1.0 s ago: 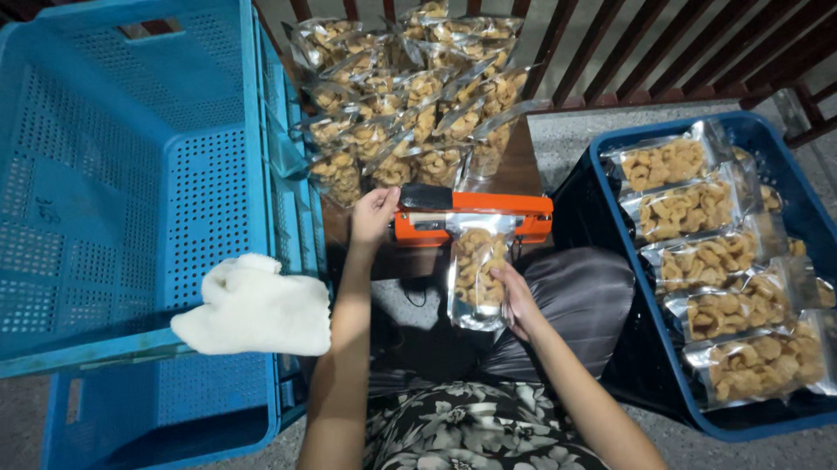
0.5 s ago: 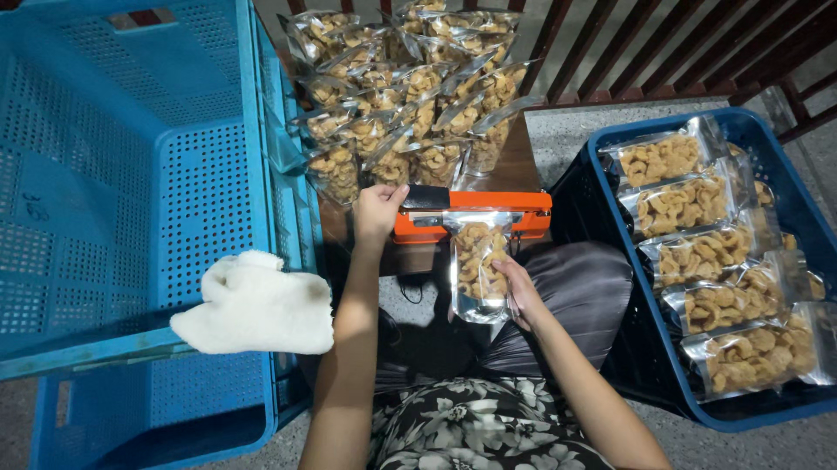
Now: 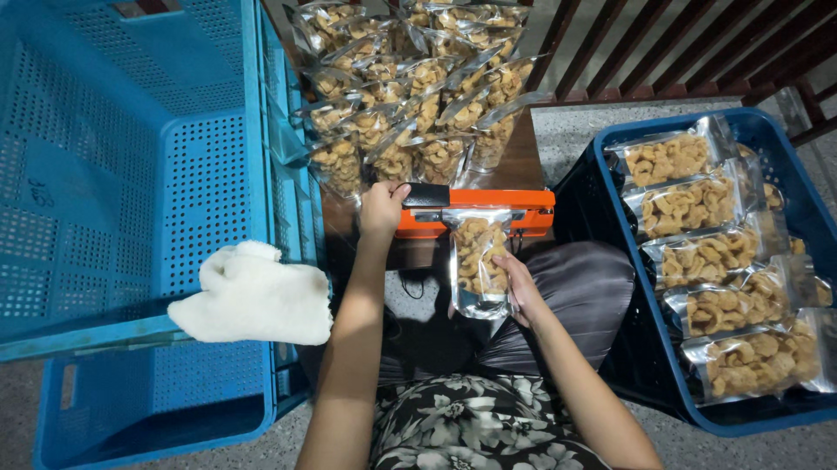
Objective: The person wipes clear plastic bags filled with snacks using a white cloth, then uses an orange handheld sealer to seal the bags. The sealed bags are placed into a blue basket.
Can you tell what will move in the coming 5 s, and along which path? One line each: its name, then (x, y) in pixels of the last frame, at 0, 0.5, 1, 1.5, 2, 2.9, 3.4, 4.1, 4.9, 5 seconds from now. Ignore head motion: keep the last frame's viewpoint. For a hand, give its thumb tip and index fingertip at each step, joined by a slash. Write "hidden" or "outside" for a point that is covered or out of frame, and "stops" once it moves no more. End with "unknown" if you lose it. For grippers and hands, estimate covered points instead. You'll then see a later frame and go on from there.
orange heat sealer: (473, 213) (474, 212) (476, 212) (473, 210) (472, 210) (473, 208) (475, 209) (493, 202) stops
clear bag of snacks: (480, 261) (479, 261) (479, 263) (480, 262) (478, 262) (479, 264) (484, 266) (557, 283) (792, 139) (767, 144)
left hand: (407, 186)/(398, 187) (407, 187)/(395, 197) (407, 187)/(403, 199) (402, 182)/(406, 188) (403, 181)/(408, 189) (405, 181)/(410, 190) (406, 182)/(406, 185) (544, 259)/(533, 259) (746, 189)/(748, 153) (742, 174)/(737, 150)
right hand: (496, 258)/(481, 252) (495, 258)/(481, 252) (496, 259)/(481, 252) (496, 258)/(480, 249) (495, 258)/(480, 254) (496, 256)/(484, 249) (484, 268)/(502, 247) (561, 303)/(572, 265) (805, 169)/(791, 119) (787, 163)/(759, 125)

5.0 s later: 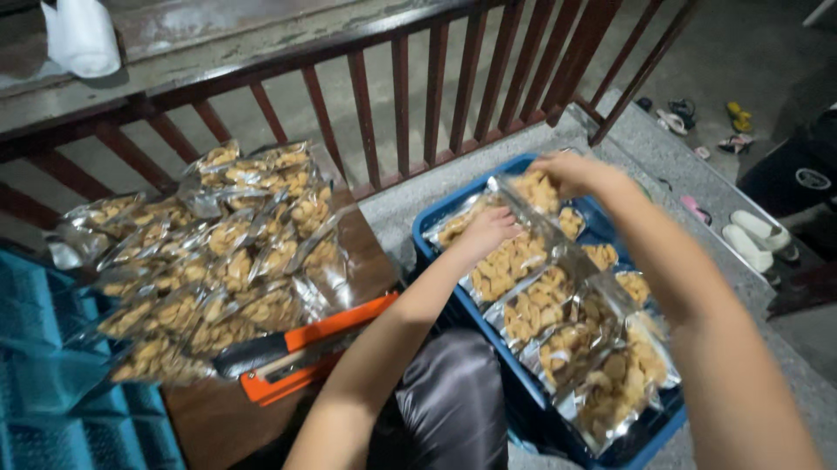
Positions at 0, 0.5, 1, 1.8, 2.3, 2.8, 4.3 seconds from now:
orange heat sealer: (314, 347) (314, 347) (314, 347) (316, 353) (317, 356) (318, 354) (332, 345)
clear bag of snacks: (536, 191) (512, 186) (520, 190) stops
clear bag of snacks: (269, 308) (269, 308) (269, 308) (310, 316) (347, 390) (348, 384) (352, 384)
left hand: (524, 227)/(517, 203) (495, 235)/(496, 217) (259, 311)/(237, 291) (173, 356)/(182, 340) (233, 378)/(230, 364) (224, 380)/(225, 368) (237, 360)/(242, 353)
right hand: (558, 199)/(525, 176) (540, 184)/(501, 169) (436, 250)/(406, 215) (271, 413)/(303, 323) (334, 428)/(328, 417) (333, 415)/(335, 415) (331, 418)/(335, 408)

